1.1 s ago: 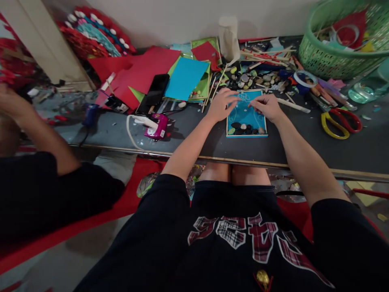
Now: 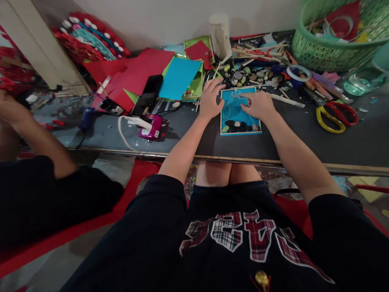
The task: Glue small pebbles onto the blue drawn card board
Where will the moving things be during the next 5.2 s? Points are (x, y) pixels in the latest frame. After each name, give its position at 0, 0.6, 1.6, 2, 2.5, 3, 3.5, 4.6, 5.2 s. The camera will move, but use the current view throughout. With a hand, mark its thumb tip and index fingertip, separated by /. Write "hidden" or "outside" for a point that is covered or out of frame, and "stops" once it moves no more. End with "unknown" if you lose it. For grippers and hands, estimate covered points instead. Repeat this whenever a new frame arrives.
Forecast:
white tape roll: (298, 72) (297, 71) (250, 80) (252, 79) (250, 86) (249, 86) (250, 85) (304, 72) (304, 75)
left hand: (226, 95)/(227, 86) (212, 84)/(213, 86) (249, 97)/(254, 81) (244, 97)/(246, 89) (242, 97)/(242, 96) (243, 96)/(244, 90) (244, 97)/(243, 96) (233, 90)/(236, 90) (228, 88)/(228, 75)
right hand: (239, 107)/(238, 98) (275, 85)/(282, 89) (244, 91)/(246, 89) (244, 91)/(243, 91) (245, 95)/(239, 96) (247, 96)/(243, 99) (247, 97)/(247, 104) (299, 78)/(307, 68) (295, 75)/(302, 63)

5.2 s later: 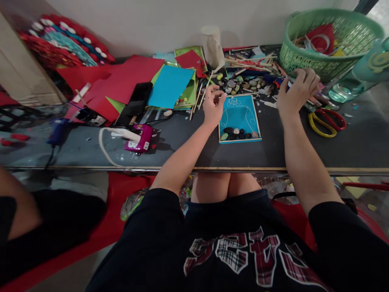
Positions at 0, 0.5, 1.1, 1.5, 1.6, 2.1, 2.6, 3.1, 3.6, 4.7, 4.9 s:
small pale yellow pebble: hidden hidden hidden hidden hidden (240, 93) (247, 100) (243, 103) stops
left hand: (223, 96)/(221, 83) (225, 95)/(223, 88) (226, 94)/(223, 91) (226, 93)/(224, 92) (225, 93)/(224, 93) (226, 96)/(229, 90) (234, 100)/(228, 95) (241, 103)/(231, 102) (242, 103)/(229, 103) (241, 107)/(238, 99) (241, 107)/(241, 102)
right hand: (285, 84)/(291, 73) (233, 88)/(238, 91) (237, 81)/(236, 86) (244, 72)/(239, 67) (245, 70)/(241, 64) (234, 92)/(237, 90) (239, 104)/(246, 99) (237, 109)/(241, 101) (236, 108)/(240, 102) stops

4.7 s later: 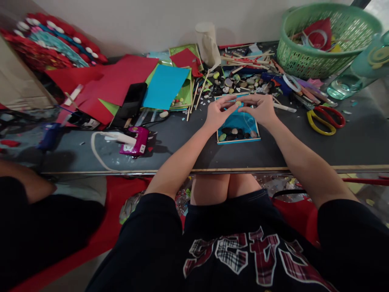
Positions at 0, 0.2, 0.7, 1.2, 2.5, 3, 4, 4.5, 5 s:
left hand: (239, 106)/(235, 98) (238, 106)/(238, 101) (238, 106)/(239, 102) (236, 103)/(238, 97) (239, 111)/(238, 105) (239, 111)/(237, 106) stops

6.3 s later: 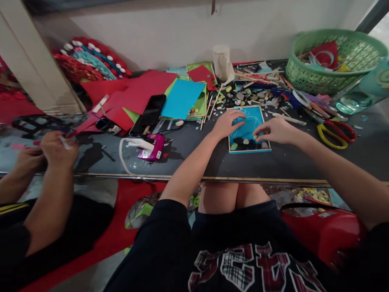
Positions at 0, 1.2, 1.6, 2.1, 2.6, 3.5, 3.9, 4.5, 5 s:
small pale yellow pebble: (256, 136) hidden (256, 141) (257, 142) (257, 145) stops
left hand: (247, 121)/(245, 118) (244, 124)/(246, 123) (244, 124)/(246, 123) (243, 124)/(246, 123) (237, 120)/(242, 119) (231, 117)/(238, 117) (230, 119)/(240, 117) (233, 109)/(236, 112) (236, 112)/(238, 115)
right hand: (256, 140)/(254, 138) (251, 139)/(254, 140) (261, 141)/(258, 142) (262, 137)/(258, 142) (245, 128)/(236, 119) (235, 149)/(234, 123) (239, 150)/(239, 127) (268, 111)/(265, 110) (261, 104)/(260, 110)

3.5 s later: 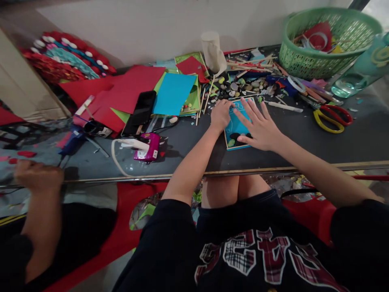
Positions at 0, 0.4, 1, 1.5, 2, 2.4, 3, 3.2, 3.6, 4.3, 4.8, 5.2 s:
white tape roll: (297, 84) (297, 84) (297, 84) (297, 84) (297, 84) (297, 84) hidden hidden hidden hidden (293, 82) (268, 71)
left hand: (227, 109)/(234, 108) (226, 111)/(237, 108) (228, 100)/(231, 103) (231, 102)/(234, 106) (231, 102)/(233, 106) (233, 101)/(233, 105) (232, 101)/(231, 100) (239, 105)/(237, 99) (229, 97)/(224, 91) (209, 97)/(211, 97) (215, 95)/(217, 94) (223, 97)/(226, 91)
right hand: (234, 141)/(231, 114) (238, 141)/(237, 118) (265, 99)/(262, 99) (257, 92)/(256, 100) (264, 101)/(260, 93) (253, 97)/(252, 101) unknown

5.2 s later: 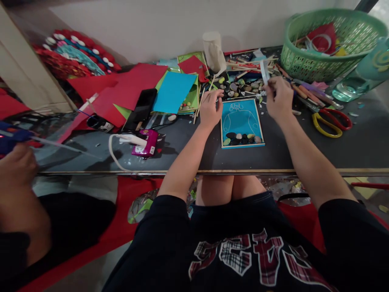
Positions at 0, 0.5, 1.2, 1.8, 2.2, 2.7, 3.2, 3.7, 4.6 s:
white tape roll: (264, 73) (244, 89) (250, 88) (247, 96) (247, 97) (247, 97) (291, 84) (294, 89) (294, 89)
left hand: (221, 97)/(224, 92) (240, 109)/(243, 94) (239, 108)/(242, 97) (240, 108)/(239, 108) (241, 110)/(242, 109) (242, 111)/(243, 110) (234, 105)/(237, 106) (232, 111)/(238, 107) (217, 96)/(214, 84)
right hand: (267, 88)/(263, 86) (241, 103)/(239, 100) (242, 103)/(241, 102) (243, 110)/(242, 110) (244, 111)/(246, 111) (246, 106)/(247, 107) (282, 79)/(284, 85) (241, 103)/(240, 102) (248, 96)/(247, 95)

